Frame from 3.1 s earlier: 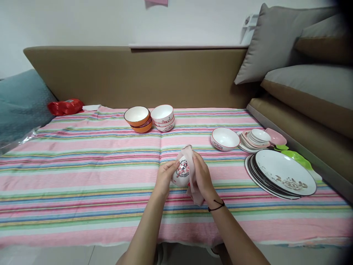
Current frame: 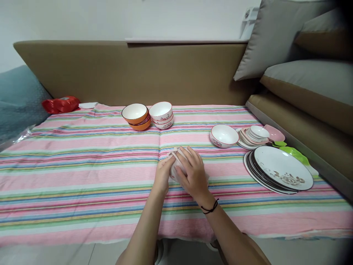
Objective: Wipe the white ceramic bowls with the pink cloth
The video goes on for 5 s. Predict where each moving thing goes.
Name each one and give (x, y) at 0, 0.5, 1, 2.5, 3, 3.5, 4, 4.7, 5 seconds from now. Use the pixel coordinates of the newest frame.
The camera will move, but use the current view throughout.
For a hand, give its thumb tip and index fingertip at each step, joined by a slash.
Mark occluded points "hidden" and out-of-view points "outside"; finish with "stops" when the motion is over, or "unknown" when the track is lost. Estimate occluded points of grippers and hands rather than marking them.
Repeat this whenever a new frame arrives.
pink cloth: (180, 165) (183, 163) (187, 163) (181, 164) (194, 182) (178, 163) (181, 167) (181, 167) (192, 176)
left hand: (179, 155)/(179, 159) (179, 156)/(177, 165) (182, 155)/(179, 166) (166, 154)/(166, 166) (160, 153)/(165, 156) (161, 154)/(159, 169) (167, 157)/(159, 179) (162, 158)/(157, 178) (159, 154)/(157, 171)
right hand: (177, 166)/(174, 152) (185, 161)/(182, 149) (192, 155)/(191, 145) (183, 164)/(180, 150) (201, 152)/(187, 150) (177, 173)/(169, 159) (185, 164)/(186, 151) (185, 163)/(183, 149) (194, 152)/(181, 151)

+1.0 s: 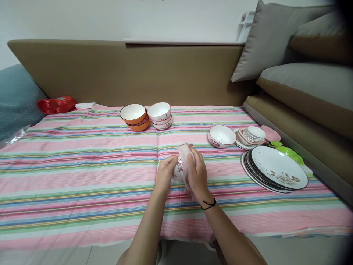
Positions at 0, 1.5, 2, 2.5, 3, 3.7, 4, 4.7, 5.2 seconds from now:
pink cloth: (185, 163) (180, 164) (193, 182) (177, 164) (180, 167) (180, 168) (191, 177) (192, 175) (176, 171)
left hand: (181, 156)/(178, 166) (165, 155)/(165, 167) (159, 154)/(164, 157) (160, 155)/(158, 169) (166, 157)/(158, 179) (161, 158)/(156, 179) (158, 155)/(156, 172) unknown
right hand: (191, 155)/(189, 145) (182, 164)/(178, 151) (199, 152)/(186, 150) (176, 174)/(168, 159) (184, 164)/(185, 152) (184, 164)/(182, 149) (193, 152)/(180, 151) (194, 153)/(181, 152) (179, 169)/(175, 155)

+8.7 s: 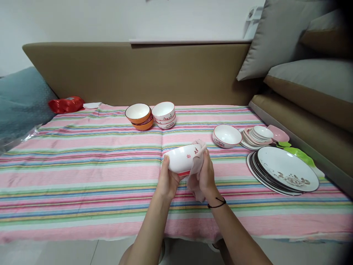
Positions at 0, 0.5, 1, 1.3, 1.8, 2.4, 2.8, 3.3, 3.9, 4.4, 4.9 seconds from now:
white bowl with red base and decorations: (183, 160) (178, 156) (178, 160) (181, 162) (182, 166) (181, 161) (181, 161) (184, 160) (176, 154) (173, 154) (173, 156)
pink cloth: (196, 172) (190, 175) (187, 171) (188, 177) (191, 169) (185, 162) (184, 161) (198, 168) (189, 162) (185, 165) (184, 167)
left hand: (168, 152)/(179, 150) (160, 152)/(172, 148) (170, 155)/(171, 153) (185, 159)/(174, 154) (188, 160)/(175, 157) (176, 153)/(171, 161) (172, 152)/(170, 163) (166, 152)/(175, 154) (157, 152)/(170, 149) (154, 152)/(168, 149) (154, 151)/(168, 149)
right hand: (207, 150)/(199, 140) (190, 156)/(193, 140) (189, 163)/(184, 148) (194, 160)/(189, 147) (193, 155)/(192, 145) (188, 157)/(194, 149) (184, 159)/(191, 143) (203, 151)/(189, 145) (183, 159)/(191, 142) (188, 155)/(189, 141) (179, 165)/(190, 141)

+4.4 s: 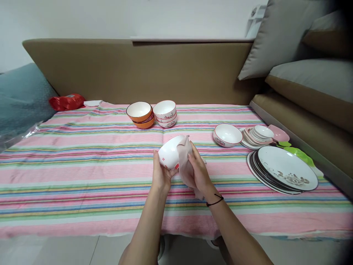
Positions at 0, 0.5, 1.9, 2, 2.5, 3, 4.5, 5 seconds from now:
white bowl with red base and decorations: (174, 152) (174, 154) (177, 153) (177, 153) (177, 154) (175, 153) (188, 157) (187, 157)
pink cloth: (186, 163) (185, 165) (192, 163) (193, 163) (188, 165) (194, 164) (199, 169) (200, 162)
left hand: (156, 150)/(169, 147) (155, 149)/(169, 148) (163, 149)/(170, 146) (162, 148)/(170, 146) (163, 149)/(168, 149) (160, 148)/(169, 147) unknown
right hand: (189, 153)/(190, 140) (180, 163)/(192, 139) (187, 155)/(190, 140) (189, 153)/(189, 141) (182, 162)/(192, 140) (188, 155)/(189, 145) (196, 152)/(199, 140) (197, 157)/(197, 143)

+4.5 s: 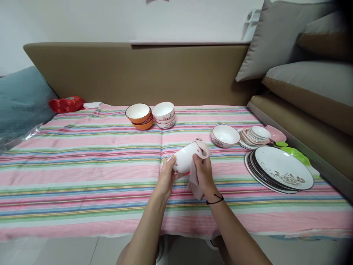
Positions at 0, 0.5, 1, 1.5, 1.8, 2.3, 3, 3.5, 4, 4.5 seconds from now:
white bowl with red base and decorations: (185, 158) (184, 158) (185, 161) (190, 165) (191, 171) (188, 172) (189, 165) (186, 164) (180, 156) (181, 160)
pink cloth: (197, 170) (197, 163) (204, 163) (192, 170) (202, 170) (197, 178) (189, 167) (198, 169) (193, 172) (192, 173)
right hand: (194, 153)/(196, 141) (195, 158)/(194, 144) (215, 160)/(197, 154) (195, 166)/(192, 155) (211, 152)/(200, 153) (203, 159)/(206, 172) (189, 165)/(196, 146) (204, 158)/(200, 145) (199, 154)/(192, 147) (190, 167)/(190, 148)

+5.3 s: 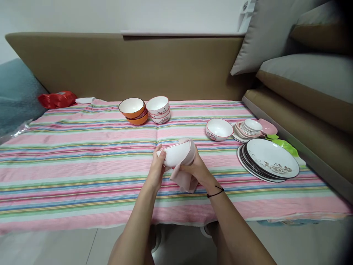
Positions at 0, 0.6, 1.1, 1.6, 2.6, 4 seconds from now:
white bowl with red base and decorations: (176, 155) (170, 150) (173, 152) (176, 148) (175, 154) (173, 149)
left hand: (163, 149)/(164, 145) (148, 144)/(161, 139) (151, 146)/(171, 141) (159, 146)/(162, 145) (167, 152)/(165, 145) (160, 150)/(165, 142)
right hand: (176, 166)/(184, 140) (183, 155)/(184, 144) (180, 159)/(184, 141) (187, 148)/(187, 140) (177, 162)/(189, 136) (183, 150)/(179, 145)

